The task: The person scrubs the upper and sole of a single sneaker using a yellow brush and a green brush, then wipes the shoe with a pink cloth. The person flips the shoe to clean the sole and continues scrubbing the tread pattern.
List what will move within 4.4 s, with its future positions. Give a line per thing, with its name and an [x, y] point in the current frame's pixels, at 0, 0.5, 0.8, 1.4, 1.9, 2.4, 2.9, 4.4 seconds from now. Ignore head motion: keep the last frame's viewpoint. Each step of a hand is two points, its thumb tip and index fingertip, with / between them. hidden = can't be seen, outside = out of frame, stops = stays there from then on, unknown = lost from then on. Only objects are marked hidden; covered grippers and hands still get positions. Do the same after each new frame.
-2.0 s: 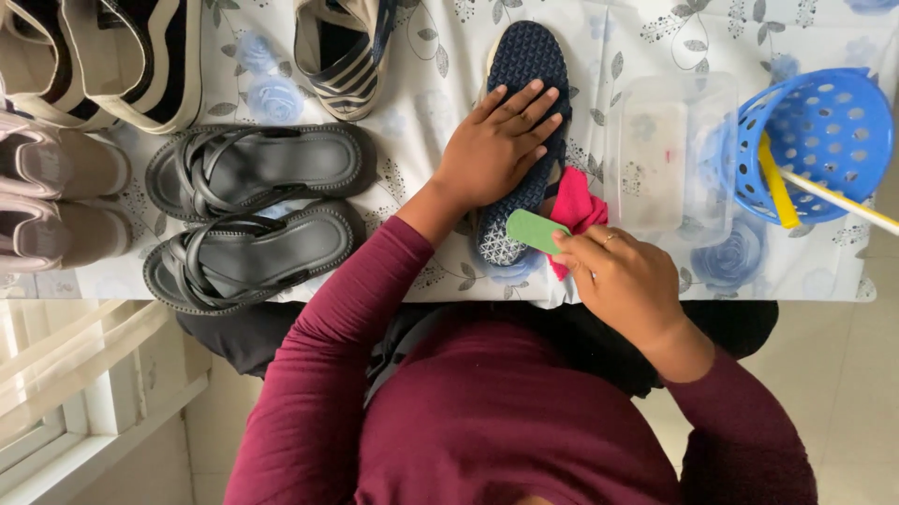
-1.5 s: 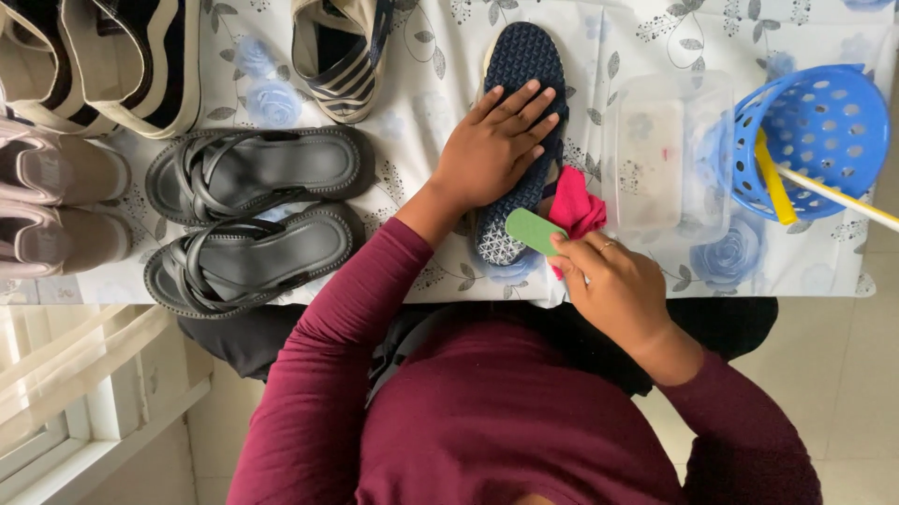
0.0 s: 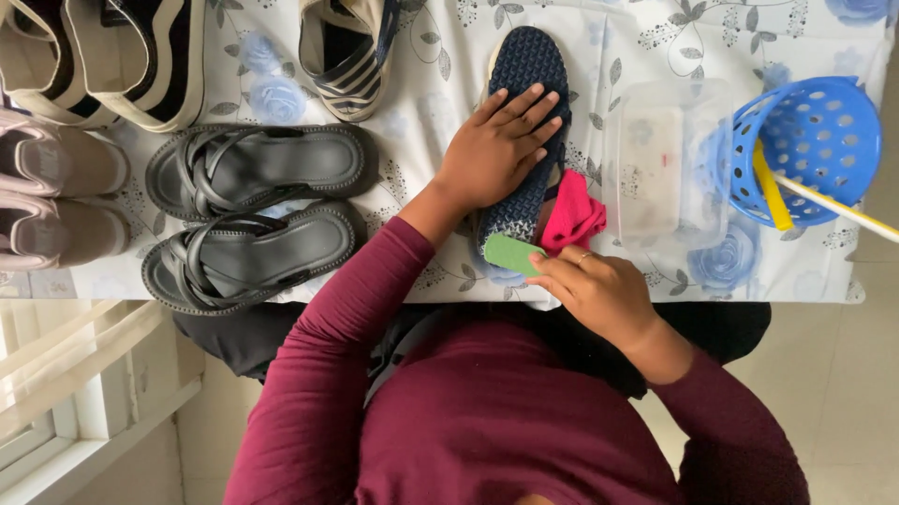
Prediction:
green scrub brush: [515, 254] [512, 253] [504, 238] [523, 244] [535, 234] [529, 224] [513, 220] [514, 229]
right hand: [533, 282]/[541, 263] [530, 283]/[536, 260] [525, 259]/[528, 247] [545, 272]/[545, 251] [557, 260]/[558, 240] [548, 249]/[550, 228] [531, 245]/[534, 225] [534, 259]/[535, 237]

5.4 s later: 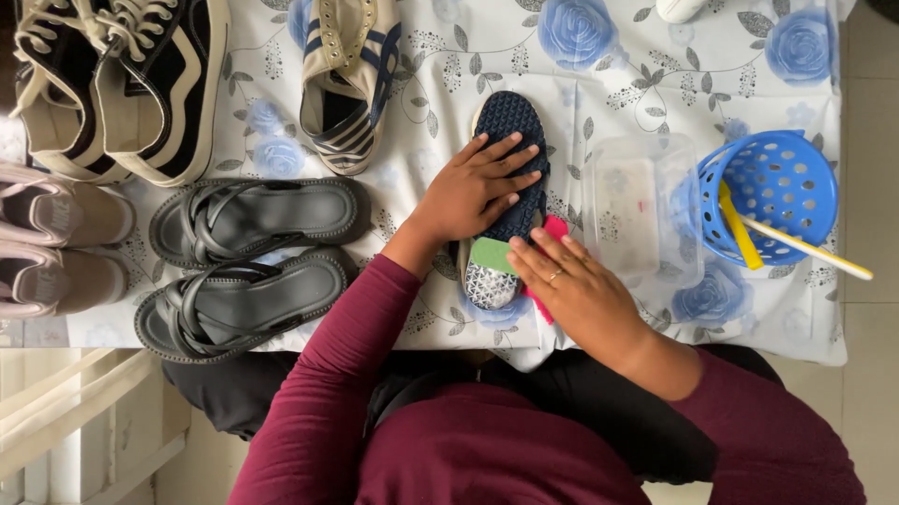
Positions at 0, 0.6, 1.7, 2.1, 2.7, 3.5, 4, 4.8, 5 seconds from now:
green scrub brush: [499, 257] [515, 277] [537, 250] [538, 250] [534, 277] [528, 270] [521, 270] [508, 274] [491, 265]
right hand: [542, 281]/[510, 256] [561, 306]/[527, 279] [580, 290]/[551, 258] [579, 289]/[552, 257] [579, 312]/[548, 283] [571, 306]/[542, 277] [563, 311]/[533, 280] [551, 312]/[521, 284] [533, 301]/[505, 278]

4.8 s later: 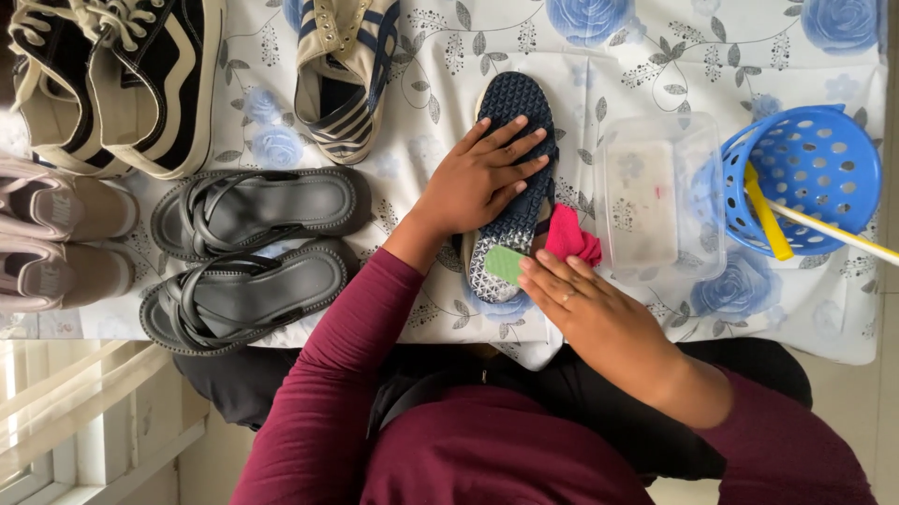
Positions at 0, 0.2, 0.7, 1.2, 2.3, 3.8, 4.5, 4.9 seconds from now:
green scrub brush: [511, 267] [494, 257] [500, 261] [651, 180] [625, 199] [501, 236] [528, 240] [515, 244]
right hand: [557, 306]/[525, 277] [539, 294]/[509, 270] [544, 293]/[512, 268] [695, 249]/[665, 194] [677, 262]/[641, 208] [550, 270]/[517, 246] [583, 272]/[544, 246] [561, 280]/[530, 256]

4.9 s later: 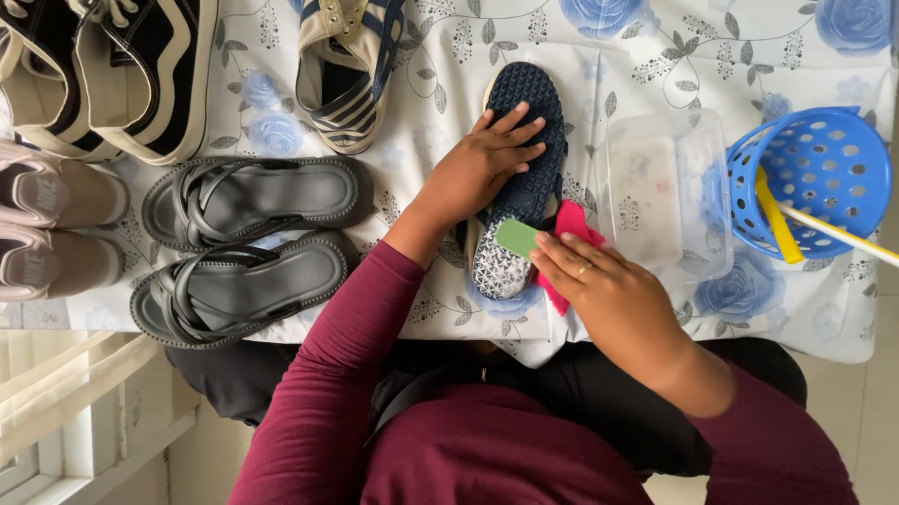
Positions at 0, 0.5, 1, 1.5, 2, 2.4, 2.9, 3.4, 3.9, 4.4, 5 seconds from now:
green scrub brush: [523, 241] [514, 232] [509, 227] [532, 262] [501, 241] [542, 262] [517, 259] [496, 255] [516, 268] [534, 273] [496, 266]
right hand: [569, 279]/[538, 253] [560, 268]/[528, 245] [552, 262]/[521, 238] [583, 300]/[547, 275] [549, 276]/[516, 253] [594, 296]/[557, 269] [569, 289]/[531, 266] [544, 286]/[511, 265] [570, 295]/[532, 276] [587, 300]/[548, 277] [548, 297]/[512, 274]

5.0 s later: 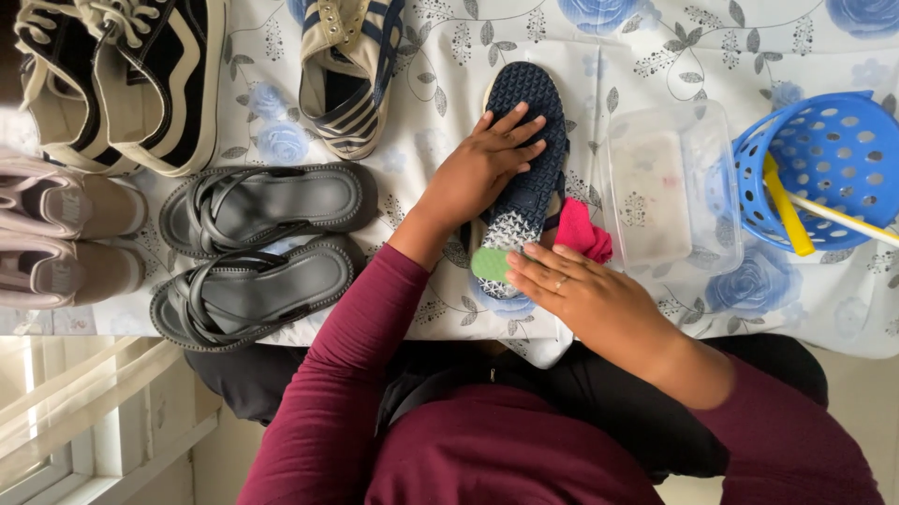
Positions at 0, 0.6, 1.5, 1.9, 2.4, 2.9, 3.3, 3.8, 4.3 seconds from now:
green scrub brush: [499, 265] [492, 271] [500, 283] [529, 289] [541, 267] [536, 247] [538, 232] [556, 191] [550, 219]
right hand: [552, 295]/[515, 273] [540, 298]/[504, 275] [546, 306]/[512, 288] [583, 308]/[545, 292] [597, 282]/[557, 268] [591, 264]/[552, 248] [589, 266]/[549, 241] [603, 230]/[568, 196] [599, 259]/[563, 226]

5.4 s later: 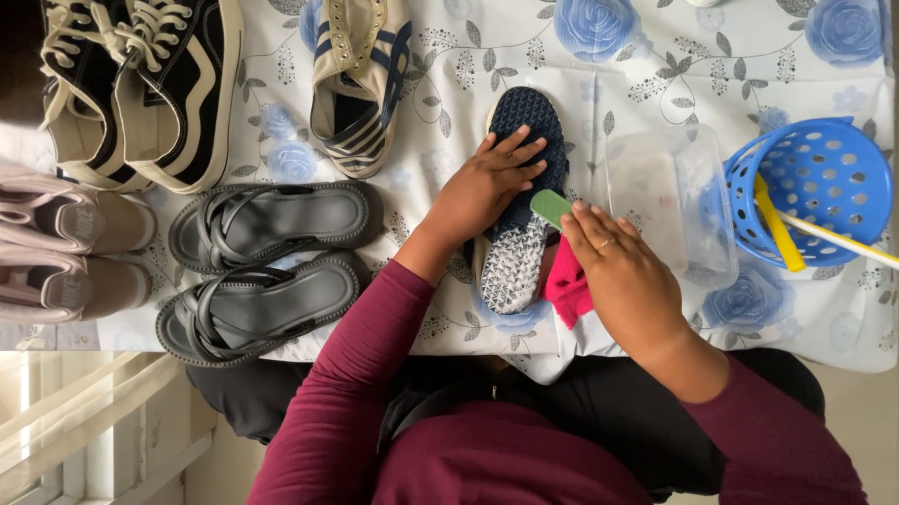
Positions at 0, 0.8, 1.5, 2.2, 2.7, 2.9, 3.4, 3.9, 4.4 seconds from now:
green scrub brush: [555, 210] [554, 225] [548, 207] [527, 226] [534, 225] [531, 234] [531, 231] [531, 220] [526, 230]
right hand: [591, 251]/[566, 217] [594, 267]/[564, 235] [583, 247]/[558, 215] [567, 268]/[536, 238] [565, 269]/[542, 238] [567, 274]/[543, 246] [560, 276]/[536, 249] [560, 266]/[540, 236] [574, 285]/[531, 247]

